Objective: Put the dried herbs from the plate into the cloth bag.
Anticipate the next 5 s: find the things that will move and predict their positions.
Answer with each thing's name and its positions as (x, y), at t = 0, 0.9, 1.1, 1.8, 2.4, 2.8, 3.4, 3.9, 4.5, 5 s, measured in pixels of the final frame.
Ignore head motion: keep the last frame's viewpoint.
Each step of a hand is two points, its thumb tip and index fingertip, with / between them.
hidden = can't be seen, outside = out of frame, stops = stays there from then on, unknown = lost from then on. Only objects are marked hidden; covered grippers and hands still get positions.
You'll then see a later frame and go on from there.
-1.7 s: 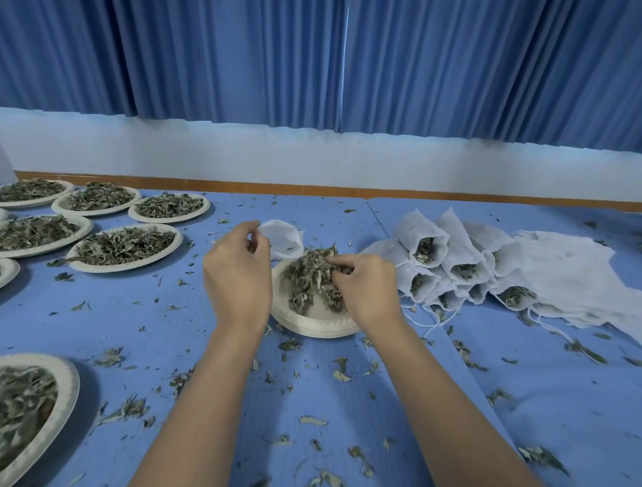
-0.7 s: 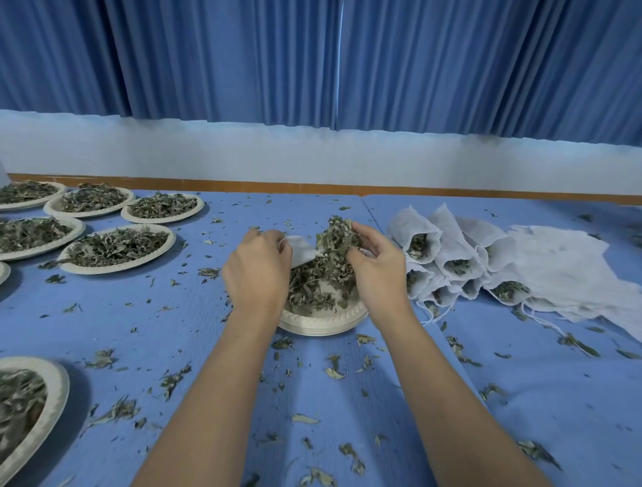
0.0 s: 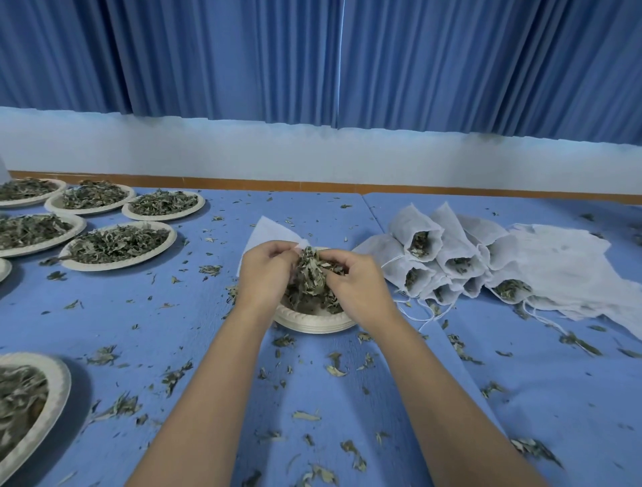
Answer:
white cloth drawstring bag: (271, 237) (273, 223) (276, 223) (302, 229) (315, 227) (320, 225) (314, 233) (318, 227) (317, 227) (315, 238)
dried green herbs: (312, 272) (317, 267) (314, 268) (317, 271) (316, 269) (317, 265) (309, 253) (317, 256) stops
left hand: (295, 249)/(304, 252) (303, 260)/(310, 245) (293, 255)/(310, 244) (312, 267)/(317, 254) (308, 271)/(315, 254) (313, 266)/(322, 248) (289, 256)/(301, 247) (314, 246)/(312, 240) (305, 251)/(307, 244) (297, 253)/(298, 238)
right hand: (324, 269)/(306, 252) (318, 261)/(320, 251) (318, 262)/(317, 252) (334, 255)/(319, 257) (333, 255)/(321, 247) (342, 249)/(332, 241) (327, 260)/(318, 253) (338, 247)/(329, 241) (337, 246)/(329, 242) (330, 249)/(324, 246)

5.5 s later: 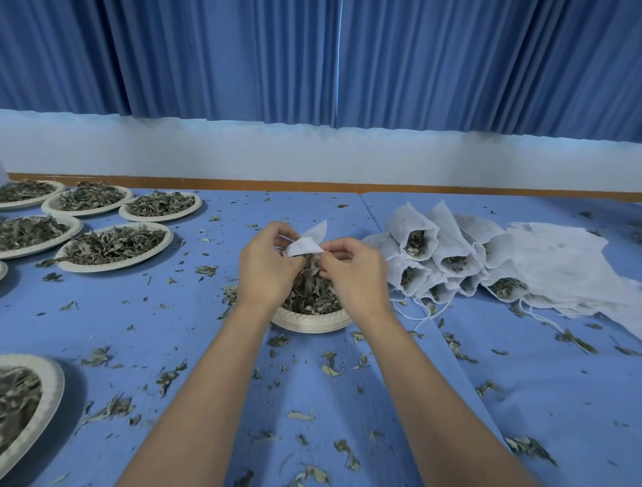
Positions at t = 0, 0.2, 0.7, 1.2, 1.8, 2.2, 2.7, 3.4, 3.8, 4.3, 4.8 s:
white cloth drawstring bag: (307, 241) (301, 244) (310, 244) (315, 246) (303, 243) (300, 247) (290, 249) (276, 224) (278, 239) (287, 233) (290, 242)
dried green herbs: (310, 262) (303, 263) (308, 247) (312, 248) (299, 246) (298, 249) (290, 249) (297, 282) (314, 270) (316, 260) (319, 261)
left hand: (305, 254)/(299, 238) (283, 251)/(288, 238) (287, 246)/(287, 225) (271, 227)/(277, 239) (278, 238)/(287, 232) (294, 248)/(288, 245) (279, 236)/(268, 235) (255, 220)/(257, 209) (276, 239)/(277, 230) (304, 238)/(313, 239) (316, 254)/(310, 249)
right hand: (322, 253)/(317, 249) (311, 260)/(309, 258) (331, 244)/(328, 242) (337, 246)/(336, 243) (321, 246)/(319, 245) (314, 252)/(312, 250) (299, 263)/(304, 254) (316, 285)/(303, 277) (316, 263)/(317, 254) (326, 256)/(314, 252) (319, 256)/(316, 245)

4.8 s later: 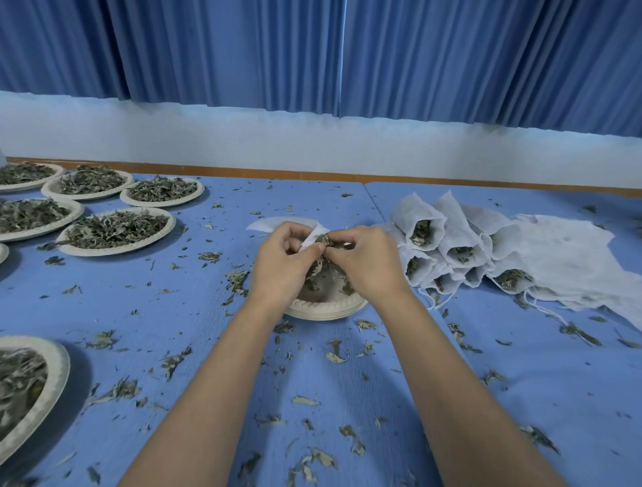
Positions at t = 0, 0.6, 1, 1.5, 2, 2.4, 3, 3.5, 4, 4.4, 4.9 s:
white cloth drawstring bag: (296, 229) (309, 230) (303, 234) (291, 229) (297, 230) (295, 226) (298, 229) (288, 231) (308, 233) (302, 226) (284, 207)
dried green herbs: (325, 249) (338, 255) (321, 246) (309, 239) (309, 240) (295, 237) (298, 233) (291, 242) (309, 235) (303, 227) (308, 267)
left hand: (322, 241)/(316, 236) (332, 252)/(332, 234) (333, 245)/(320, 238) (315, 239)/(300, 233) (315, 244)/(299, 235) (277, 228)/(276, 224) (294, 239)/(285, 227) (276, 232)/(269, 240) (303, 228)/(292, 236) (292, 219)/(289, 218) (270, 206)/(272, 206)
right hand: (324, 244)/(322, 232) (328, 235)/(336, 233) (320, 233)/(316, 244) (336, 236)/(329, 232) (323, 239)/(319, 243) (320, 237)/(319, 243) (329, 234)/(323, 237) (319, 242)/(314, 247) (326, 218)/(322, 236) (326, 226)/(314, 228) (355, 272)/(352, 280)

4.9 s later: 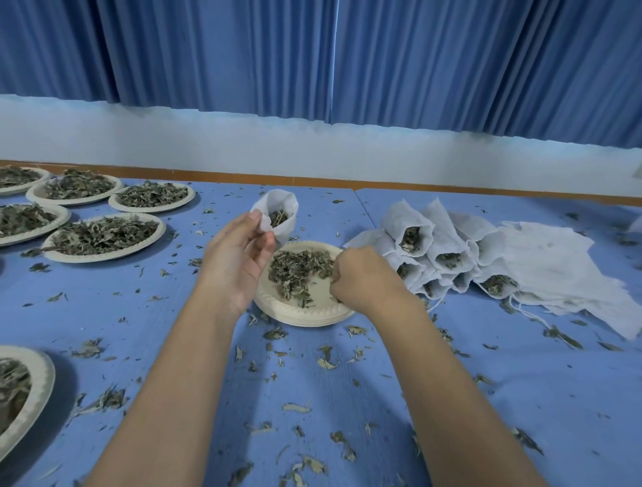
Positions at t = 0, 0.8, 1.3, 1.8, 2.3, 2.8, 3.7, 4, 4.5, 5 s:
white cloth drawstring bag: (275, 214) (281, 220) (271, 218) (267, 215) (275, 227) (286, 234) (275, 238) (280, 239) (286, 239) (295, 239)
dried green herbs: (299, 273) (299, 273) (288, 279) (279, 283) (324, 246) (316, 257) (311, 254) (302, 248) (289, 248) (297, 249)
left hand: (261, 213)/(263, 213) (269, 219)/(266, 220) (259, 216)/(258, 216) (254, 214)/(254, 216) (263, 230)/(265, 230) (292, 246)/(293, 247) (311, 252)/(290, 260) (307, 248)/(282, 258) (260, 240)/(266, 246) (299, 235)/(282, 242)
right hand: (345, 278)/(342, 286) (372, 261)/(360, 252) (275, 253)/(306, 247) (284, 270)/(284, 272) (318, 236)/(320, 232) (305, 245)/(307, 242) (315, 244)/(312, 246) (316, 241)/(316, 236) (307, 241)/(303, 246) (318, 237)/(314, 244)

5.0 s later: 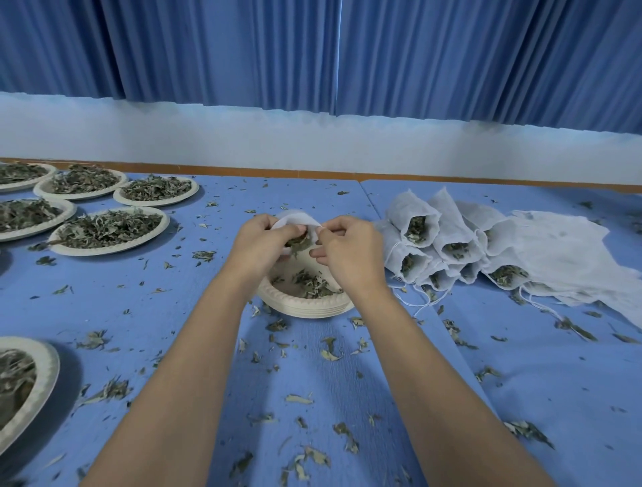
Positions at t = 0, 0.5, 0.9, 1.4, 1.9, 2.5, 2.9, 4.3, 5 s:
white cloth drawstring bag: (297, 230) (303, 229) (292, 234) (283, 222) (276, 213) (271, 206) (274, 215) (288, 230) (292, 232)
dried green herbs: (299, 239) (307, 235) (293, 238) (283, 220) (277, 211) (273, 205) (275, 214) hidden (300, 238)
left hand: (301, 226)/(285, 233) (313, 244)/(293, 235) (296, 236)/(276, 240) (291, 219)/(268, 227) (281, 209)/(268, 216) (265, 208)/(258, 212) (267, 215)/(261, 220) (320, 236)/(299, 249) (296, 232)/(281, 247)
right hand: (321, 227)/(316, 235) (326, 230)/(322, 234) (314, 235)/(309, 239) (305, 280)/(302, 255) (286, 259)/(294, 240) (276, 272)/(273, 279) (319, 268)/(309, 271) (313, 230)/(298, 235) (307, 224)/(307, 231)

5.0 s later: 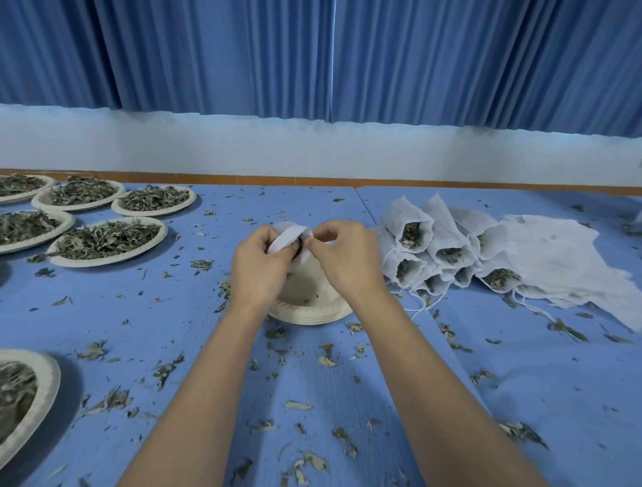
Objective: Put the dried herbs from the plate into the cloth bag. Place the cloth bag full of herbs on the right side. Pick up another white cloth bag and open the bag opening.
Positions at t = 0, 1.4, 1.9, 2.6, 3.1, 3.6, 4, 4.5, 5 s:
white cloth drawstring bag: (289, 241) (320, 233) (433, 170) (441, 198) stops
dried green herbs: (297, 246) (321, 247) hidden hidden (435, 209) stops
white cloth drawstring bag: hidden hidden hidden (561, 247) (548, 254) (584, 202) (415, 139) (299, 237) (290, 234)
left hand: (293, 240)/(278, 255) (300, 238)/(309, 219) (431, 184)/(423, 166) (447, 215)/(447, 168) (500, 274)/(509, 277) (494, 265)/(519, 265) (375, 169)/(345, 131) (280, 249)/(279, 235) (281, 243)/(277, 245)
right hand: (303, 233)/(303, 239) (341, 241)/(325, 217) (462, 184)/(445, 164) (485, 202)/(478, 170) (522, 282)/(518, 293) (570, 220)/(557, 214) (408, 193)/(389, 173) (325, 252)/(314, 233) (313, 248)/(310, 236)

